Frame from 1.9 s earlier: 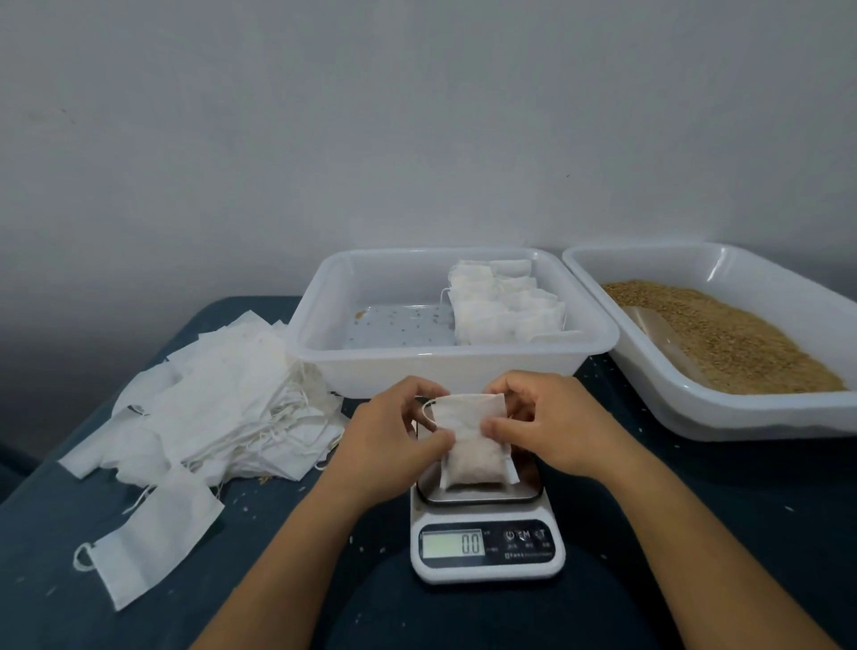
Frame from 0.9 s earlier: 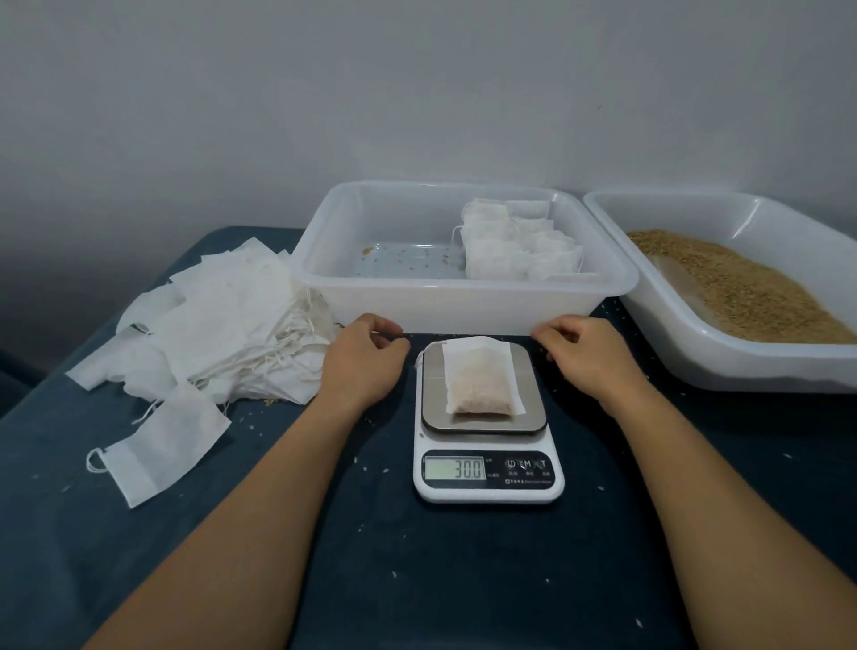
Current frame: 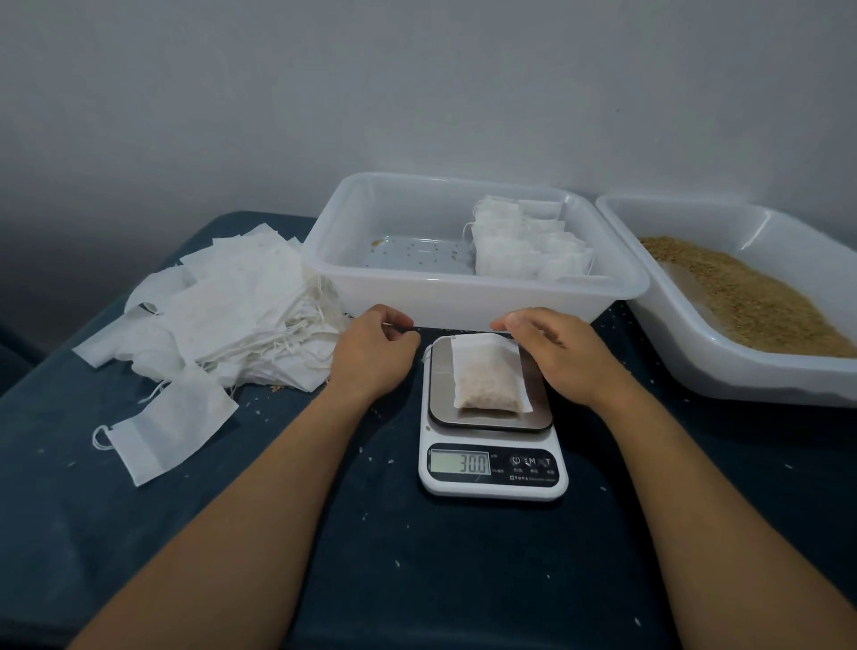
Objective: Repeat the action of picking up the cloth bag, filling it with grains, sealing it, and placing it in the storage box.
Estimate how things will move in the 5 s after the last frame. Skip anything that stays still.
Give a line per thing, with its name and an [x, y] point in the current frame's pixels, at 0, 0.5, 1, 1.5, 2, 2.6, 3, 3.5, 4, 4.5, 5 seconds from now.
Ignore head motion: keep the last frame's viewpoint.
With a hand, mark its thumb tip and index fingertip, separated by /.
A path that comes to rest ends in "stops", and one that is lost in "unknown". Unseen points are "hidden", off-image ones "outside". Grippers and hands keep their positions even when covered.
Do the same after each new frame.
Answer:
white cloth bag of grain: [489, 374] [490, 371] [535, 272] [586, 217] [669, 209] [694, 217] [688, 223] [691, 221] [691, 221] [664, 225] [573, 231]
left hand: [413, 330]/[411, 324] [427, 306]/[427, 315] [524, 305]/[522, 290] [587, 233]/[582, 223] [662, 223]/[652, 209] [685, 239]/[672, 220] [676, 241]/[667, 221] [680, 245]/[669, 223] [685, 242]/[670, 223] [670, 270]/[662, 239] [599, 273]/[587, 234]
right hand: [509, 317]/[490, 327] [502, 322]/[503, 325] [547, 215]/[542, 211] [627, 188]/[625, 203] [701, 189]/[706, 202] [730, 204]/[733, 223] [723, 208]/[723, 225] [731, 204]/[727, 221] [733, 202]/[732, 217] [690, 176]/[695, 173] [604, 193]/[600, 192]

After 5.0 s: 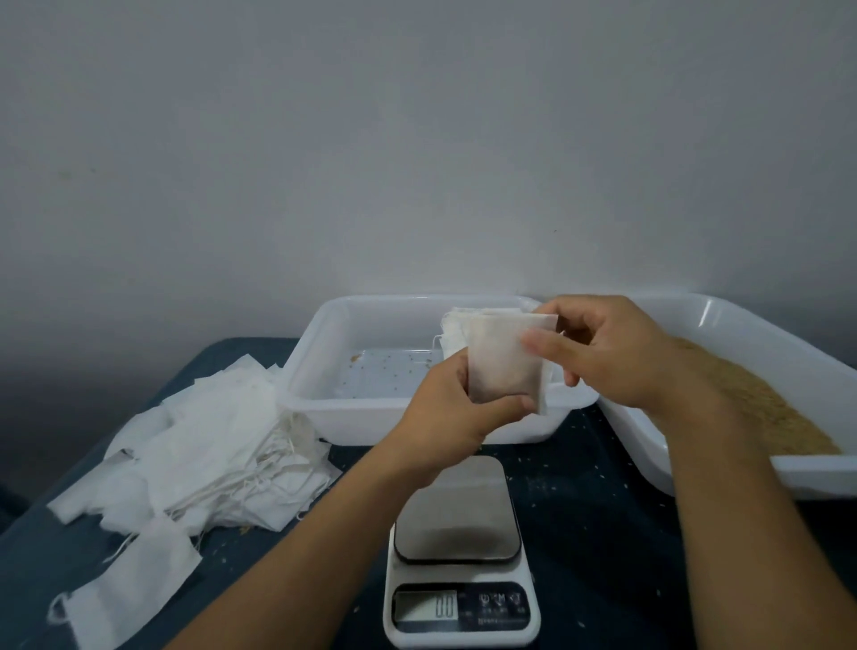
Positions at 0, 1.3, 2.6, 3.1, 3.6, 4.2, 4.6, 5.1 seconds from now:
white cloth bag of grain: [509, 359] [625, 311] [626, 332] [626, 336] [607, 325] [477, 388] [458, 450] [457, 485]
left hand: [533, 399]/[521, 362] [596, 332]/[604, 333] [603, 339]/[607, 325] [604, 342]/[607, 331] [602, 363]/[591, 335] [497, 425]/[479, 384] [432, 443]/[432, 445] [429, 484]/[424, 448]
right hand: [522, 333]/[520, 331] [640, 317]/[620, 326] [648, 313]/[648, 352] [654, 312]/[645, 346] [619, 295]/[622, 304] [491, 377]/[490, 386] [475, 430]/[467, 429] [467, 467]/[466, 419]

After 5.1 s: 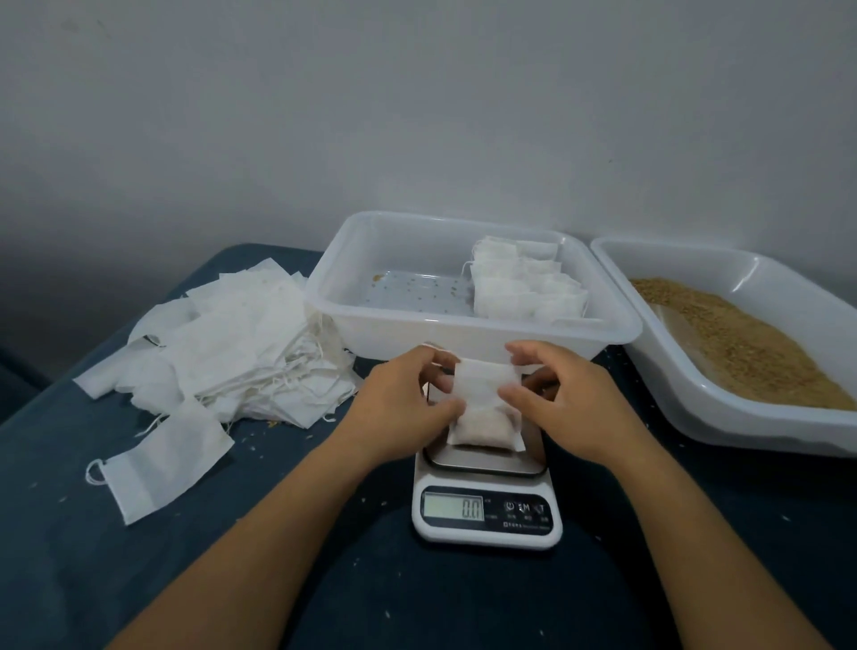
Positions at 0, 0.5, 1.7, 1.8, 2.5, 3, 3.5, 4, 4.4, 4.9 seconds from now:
white cloth bag of grain: [486, 405] [485, 409] [484, 413] [484, 413] [484, 364] [476, 351] [454, 351] [437, 352] [427, 350] [427, 356]
clear plastic scoop: [687, 338] [687, 338] [687, 338] [687, 338] [687, 338] [684, 333] [680, 329] [685, 273] [562, 295] [539, 300]
left hand: [461, 400]/[460, 365] [405, 366]/[405, 359] [414, 362]/[420, 357] [416, 359]/[422, 354] [509, 370]/[507, 369] [490, 377]/[473, 373] [461, 378]/[436, 392] [440, 372]/[426, 381] [429, 366]/[416, 376] [431, 371]/[430, 374]
right hand: [501, 388]/[503, 342] [543, 375]/[537, 386] [486, 370]/[487, 379] [484, 373]/[489, 382] [510, 333]/[507, 333] [571, 296]/[563, 268] [697, 351]/[703, 371] [694, 284]/[724, 318] [614, 327]/[600, 297] [605, 325]/[592, 285]

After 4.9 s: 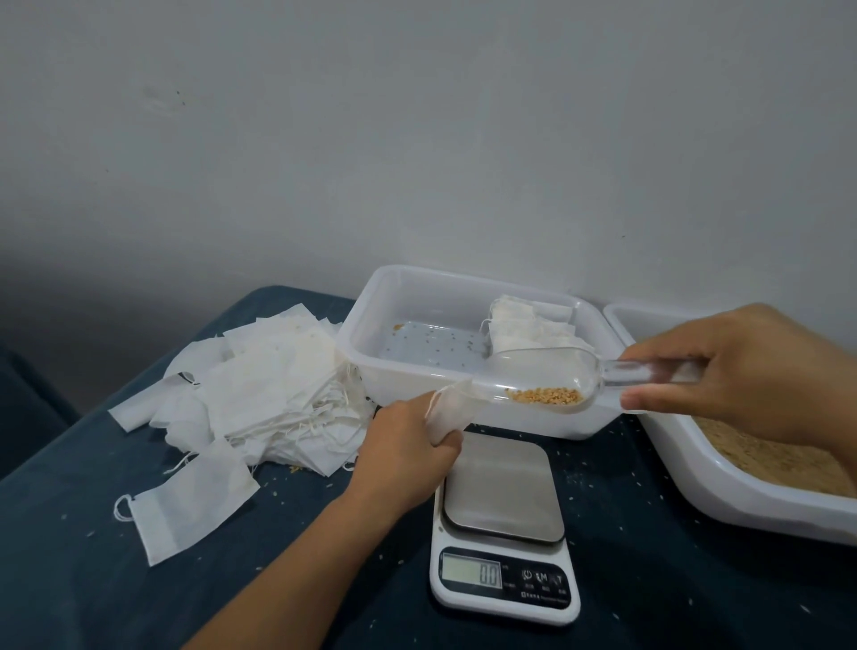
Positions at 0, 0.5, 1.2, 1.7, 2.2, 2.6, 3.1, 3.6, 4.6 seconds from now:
white cloth bag of grain: [450, 413] [450, 417] [454, 417] [456, 417] [457, 415] [465, 409] [481, 419] [450, 396] [506, 463]
clear plastic scoop: [569, 378] [568, 376] [566, 377] [565, 378] [569, 382] [645, 341] [719, 424] [706, 417] [706, 417]
left hand: [454, 429]/[454, 432] [456, 429]/[453, 432] [454, 428]/[454, 426] [452, 431]/[450, 436] [454, 433]/[446, 443] [481, 426]/[466, 426] [482, 404]/[493, 409] [451, 382]/[462, 385] [469, 429]/[467, 401]
right hand: [631, 406]/[616, 365] [634, 397]/[613, 359] [634, 390]/[612, 358] [636, 396]/[621, 364] [636, 409]/[624, 370] [684, 359]/[683, 353] [731, 422]/[760, 428] [494, 432]/[480, 442] [540, 429]/[540, 418]

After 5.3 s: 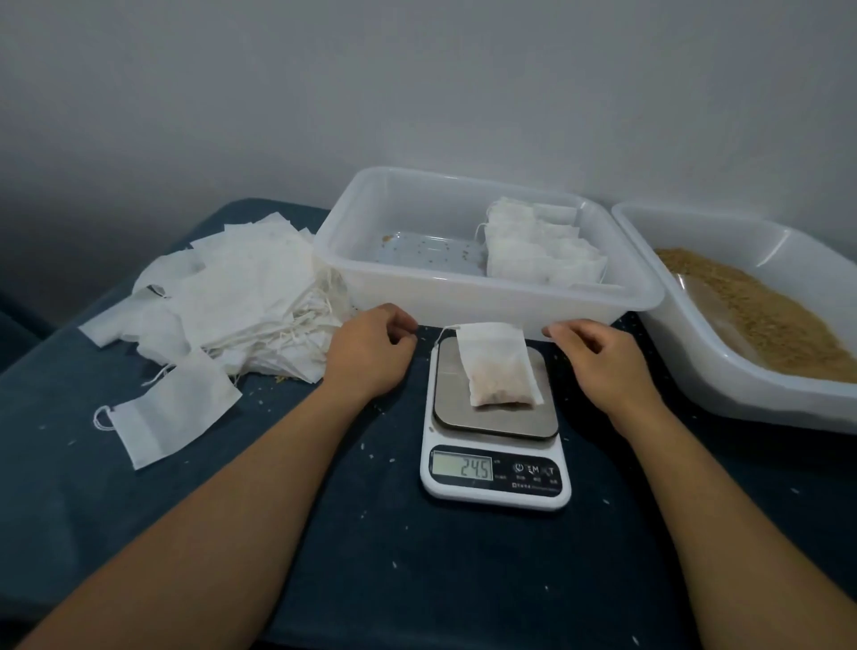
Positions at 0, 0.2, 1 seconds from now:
white cloth bag of grain: [498, 366] [498, 366] [465, 189]
right hand: [552, 325]/[545, 333] [522, 317]/[514, 339] [486, 134]/[485, 145]

